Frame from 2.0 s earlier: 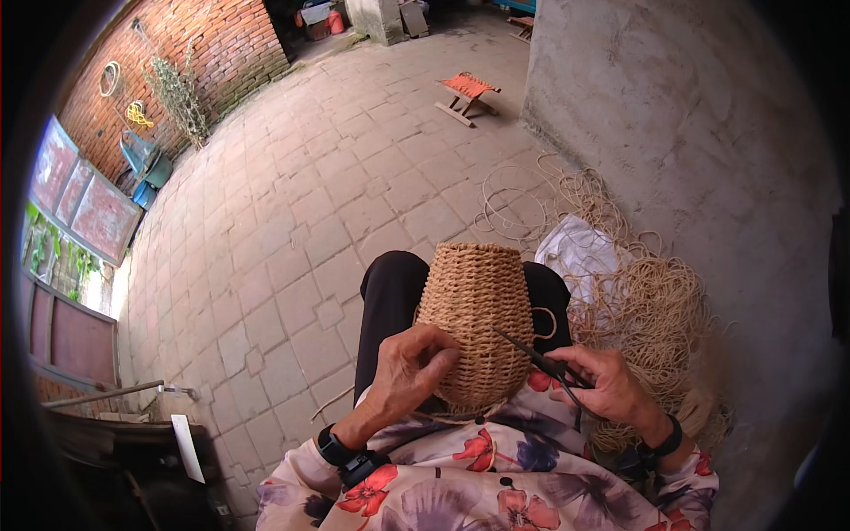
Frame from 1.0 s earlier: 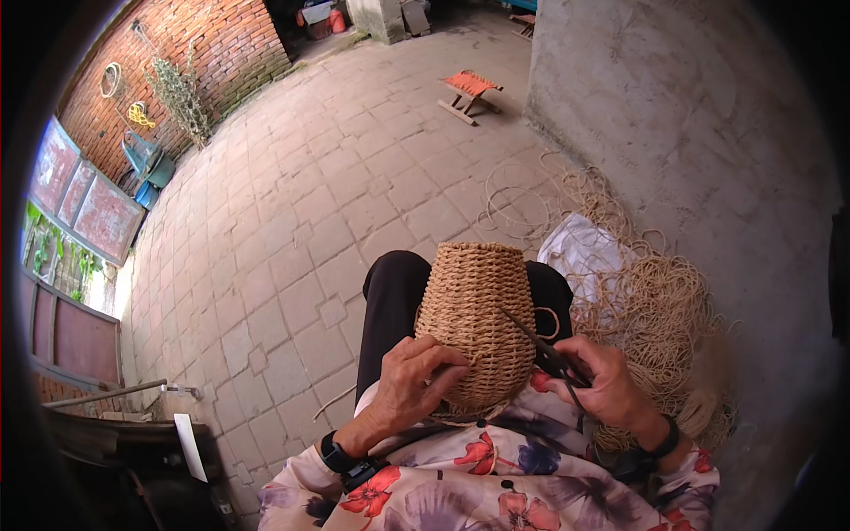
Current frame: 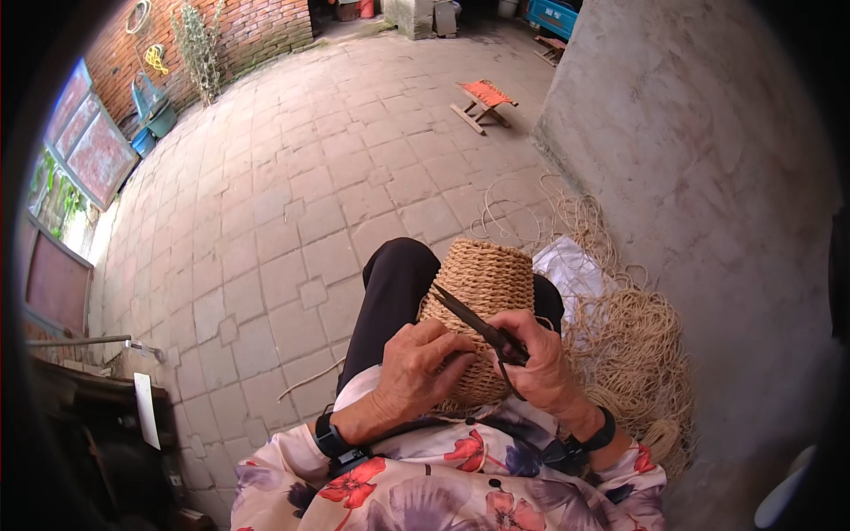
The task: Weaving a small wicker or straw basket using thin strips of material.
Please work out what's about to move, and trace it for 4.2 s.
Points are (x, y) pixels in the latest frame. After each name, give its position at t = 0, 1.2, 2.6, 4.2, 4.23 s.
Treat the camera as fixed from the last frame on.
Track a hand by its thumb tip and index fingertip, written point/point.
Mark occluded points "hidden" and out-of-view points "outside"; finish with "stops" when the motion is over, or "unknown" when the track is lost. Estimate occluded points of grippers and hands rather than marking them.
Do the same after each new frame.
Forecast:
dark metal scissors: (491, 336) (488, 338) (468, 324) (551, 348) (551, 347)
right hand: (490, 358)/(492, 324) (491, 358)/(489, 315) (492, 347)/(481, 315) (545, 381)/(553, 348) (544, 382)/(551, 349)

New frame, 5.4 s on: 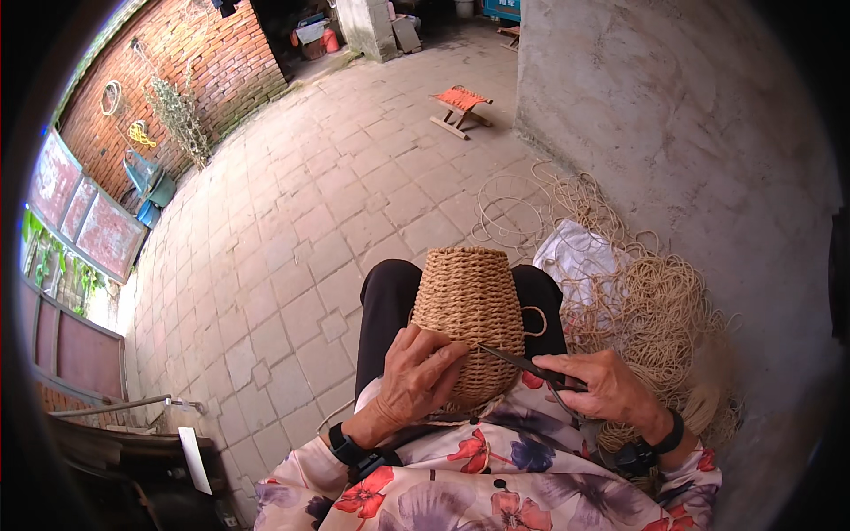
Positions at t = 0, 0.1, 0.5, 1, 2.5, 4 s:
dark metal scissors: (537, 370) (537, 369) (533, 356) (535, 354) (554, 318) (538, 274)
left hand: (455, 361)/(466, 347) (455, 362)/(466, 348) (458, 364)/(466, 350) (458, 362)/(464, 351) (476, 373)/(467, 331) (439, 259)/(436, 239)
right hand: (559, 395)/(539, 360) (561, 393)/(540, 357) (568, 374)/(547, 350) (575, 369)/(573, 356) (570, 344)/(558, 312) (525, 276)/(536, 270)

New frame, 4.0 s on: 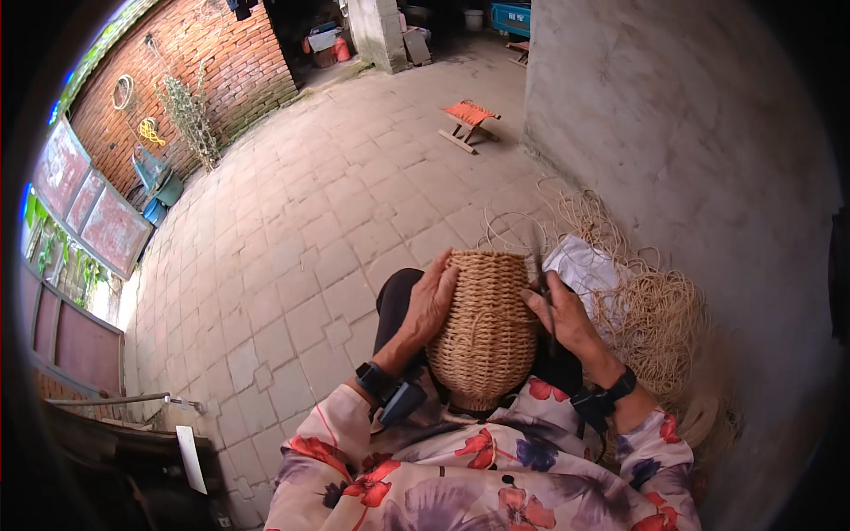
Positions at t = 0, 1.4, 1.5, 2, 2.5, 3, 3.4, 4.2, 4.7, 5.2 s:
dark metal scissors: (543, 285) (560, 335) (561, 334) (570, 332) (539, 295) (587, 301) (607, 315) (503, 342) (584, 326) (467, 234)
strand of straw cord: hidden (469, 307) (470, 307) (464, 301) (467, 307) (531, 319) (506, 294) (497, 333) (491, 355) (488, 359)
left hand: (449, 269)/(446, 250) (456, 316)/(452, 319) (458, 320)/(453, 321) (455, 327)/(453, 314) (427, 272)/(429, 263) (464, 350)/(455, 310) (483, 340)/(477, 309) (505, 302)/(498, 294) (435, 259)/(433, 250) (459, 377)/(451, 355)
right hand: (531, 287)/(542, 282) (559, 368)/(568, 333) (560, 367)/(570, 333) (560, 360)/(573, 333) (536, 322)/(542, 298) (576, 323)/(579, 303) (594, 333)/(600, 305) (501, 362)/(502, 325) (569, 350)/(578, 322) (464, 259)/(477, 229)

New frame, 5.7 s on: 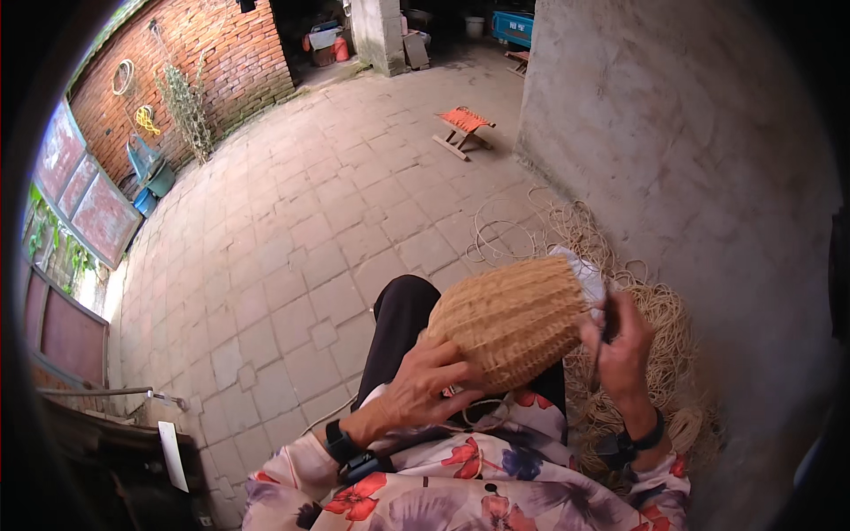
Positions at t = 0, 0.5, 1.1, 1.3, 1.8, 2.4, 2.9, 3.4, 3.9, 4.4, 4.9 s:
woven straw vase-shaped basket: (507, 323) (533, 301) (551, 298) (548, 298) (506, 294) (466, 303) (462, 338) (462, 341) (463, 300) (484, 300) (467, 340)
dark metal scissors: (604, 323) (566, 231) (597, 231) (596, 232) (643, 244) hidden hidden hidden hidden hidden hidden
strand of straw cord: (475, 402) (469, 393) (409, 339) hidden hidden hidden hidden hidden hidden hidden hidden
left hand: (478, 389)/(477, 373) (464, 357)/(451, 353) (377, 316)/(379, 305) (367, 298)/(370, 279) (419, 271)/(433, 277) (391, 259)/(405, 259) (436, 256)/(433, 275) (439, 266)/(444, 272) (396, 253)/(402, 250) (425, 242)/(438, 235) (450, 264)/(458, 273)
right hand: (580, 319)/(598, 308) (541, 245)/(567, 227) (572, 237)/(591, 226) (573, 239)/(592, 230) (621, 238)/(627, 243) (594, 313)/(596, 308) (500, 334)/(504, 294) (463, 341)/(477, 280) (536, 306)/(511, 308) (549, 348)/(559, 332) (523, 362)/(515, 329)

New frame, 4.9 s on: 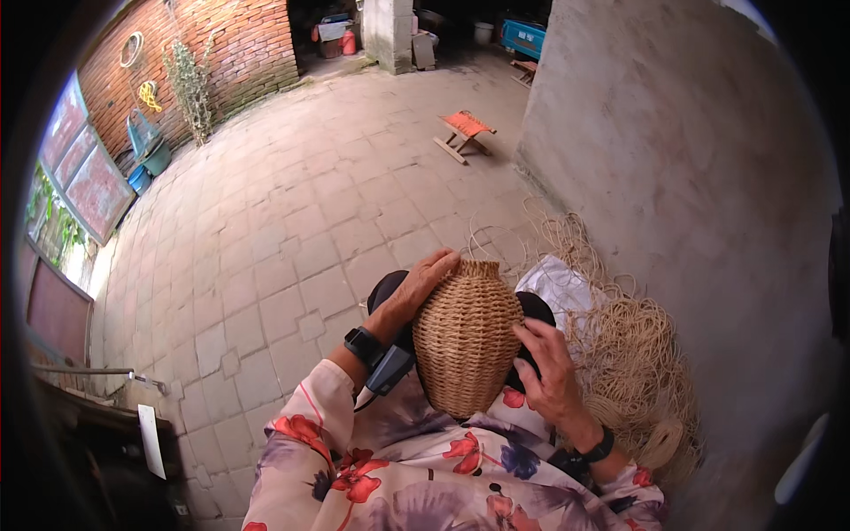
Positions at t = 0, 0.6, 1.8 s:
woven straw vase-shaped basket: (467, 337) (470, 336) (344, 313)
left hand: (456, 262)/(461, 271) (454, 274)/(460, 269) (297, 338)/(311, 325)
right hand: (521, 362)/(516, 329) (518, 368)/(504, 346) (482, 350)/(473, 346)

